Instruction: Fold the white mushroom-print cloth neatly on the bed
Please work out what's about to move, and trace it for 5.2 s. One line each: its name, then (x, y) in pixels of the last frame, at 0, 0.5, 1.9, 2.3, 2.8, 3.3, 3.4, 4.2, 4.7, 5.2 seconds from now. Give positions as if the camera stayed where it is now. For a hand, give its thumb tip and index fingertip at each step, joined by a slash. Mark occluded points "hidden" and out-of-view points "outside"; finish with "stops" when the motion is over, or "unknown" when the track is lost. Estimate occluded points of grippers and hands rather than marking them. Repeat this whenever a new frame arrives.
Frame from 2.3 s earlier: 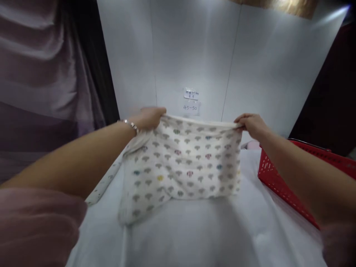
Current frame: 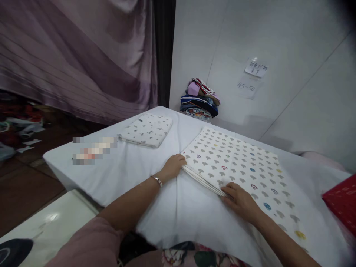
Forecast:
left hand: (179, 165)/(186, 166) (182, 161)/(180, 162) (183, 166)/(182, 167) (183, 165)/(182, 166) (184, 164)/(182, 166) (185, 166)/(183, 165) (185, 166)/(182, 165) (186, 161)/(183, 165) (187, 165)/(184, 165) (184, 165)/(182, 165)
right hand: (225, 197)/(220, 193) (189, 172)/(190, 175) (186, 169)/(186, 173) (187, 169)/(186, 172) (186, 170)/(185, 173) (189, 167)/(188, 170) (189, 167)/(188, 170) (188, 168)/(187, 172) stops

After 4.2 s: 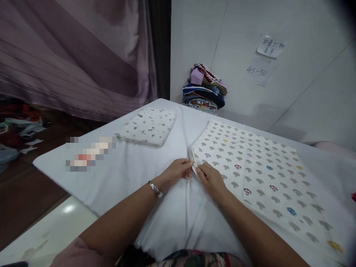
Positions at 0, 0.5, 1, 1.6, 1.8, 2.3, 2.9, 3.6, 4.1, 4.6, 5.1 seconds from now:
left hand: (196, 162)/(192, 166) (197, 167)/(194, 166) (193, 167)/(190, 166) (194, 166)/(190, 167) (192, 166)/(189, 167) (188, 167)/(187, 160) (193, 169)/(193, 171) (194, 171)/(193, 175) (193, 175)/(194, 175) (194, 175)/(196, 175) (193, 175)/(194, 179)
right hand: (199, 169)/(197, 174) (198, 169)/(197, 173) (198, 171)/(198, 174) (195, 178)/(195, 175) (205, 185)/(202, 179) (208, 185)/(205, 183) (202, 179)/(197, 179) (203, 177)/(201, 182) (201, 181)/(199, 182) (202, 179)/(200, 181) (201, 180)/(200, 184)

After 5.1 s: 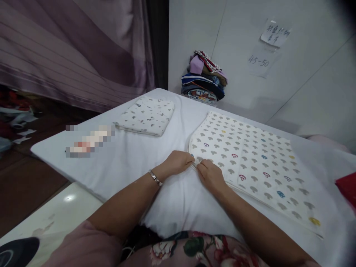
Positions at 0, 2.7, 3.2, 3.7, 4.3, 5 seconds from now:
white mushroom-print cloth: (250, 158) (234, 146) (231, 146) (242, 148) (246, 152) (243, 149)
right hand: (199, 168)/(198, 172) (314, 216)/(319, 226) (310, 216)/(317, 230) (312, 221)/(303, 215) (290, 212)/(281, 207) (293, 211)/(282, 204)

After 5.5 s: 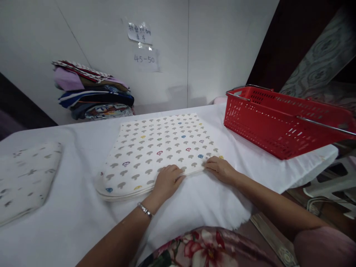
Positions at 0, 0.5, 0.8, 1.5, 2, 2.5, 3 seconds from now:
left hand: (183, 176)/(183, 176) (184, 175)/(183, 175) (182, 171)/(182, 173) (180, 176)/(182, 177) (175, 176)/(182, 175) (173, 181)/(184, 174) (167, 182)/(177, 176)
right hand: (208, 168)/(203, 169) (207, 167)/(203, 167) (207, 167)/(204, 167) (209, 171)/(203, 169) (210, 170)/(202, 166) (213, 171)/(204, 167) (216, 169)/(207, 165)

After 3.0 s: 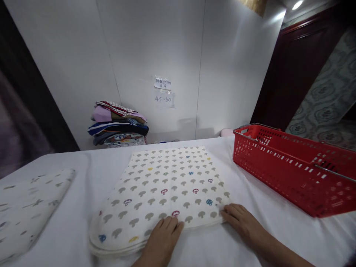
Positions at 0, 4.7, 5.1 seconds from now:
white mushroom-print cloth: (164, 187) (175, 178) (169, 184)
right hand: (230, 222)/(219, 215) (127, 168)/(133, 161) (133, 205)/(135, 190)

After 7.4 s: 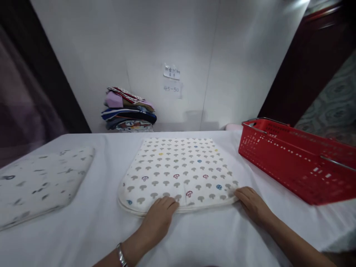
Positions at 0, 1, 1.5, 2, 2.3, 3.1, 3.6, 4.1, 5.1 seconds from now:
white mushroom-print cloth: (178, 169) (185, 199) (183, 177) (181, 173) stops
right hand: (240, 199)/(232, 194) (275, 219)/(263, 211) (224, 157)/(219, 155) (214, 150)/(210, 148) (213, 152)/(209, 148) (217, 153)/(218, 149) (216, 152)/(217, 148) (215, 152)/(217, 152) (212, 156)/(216, 151)

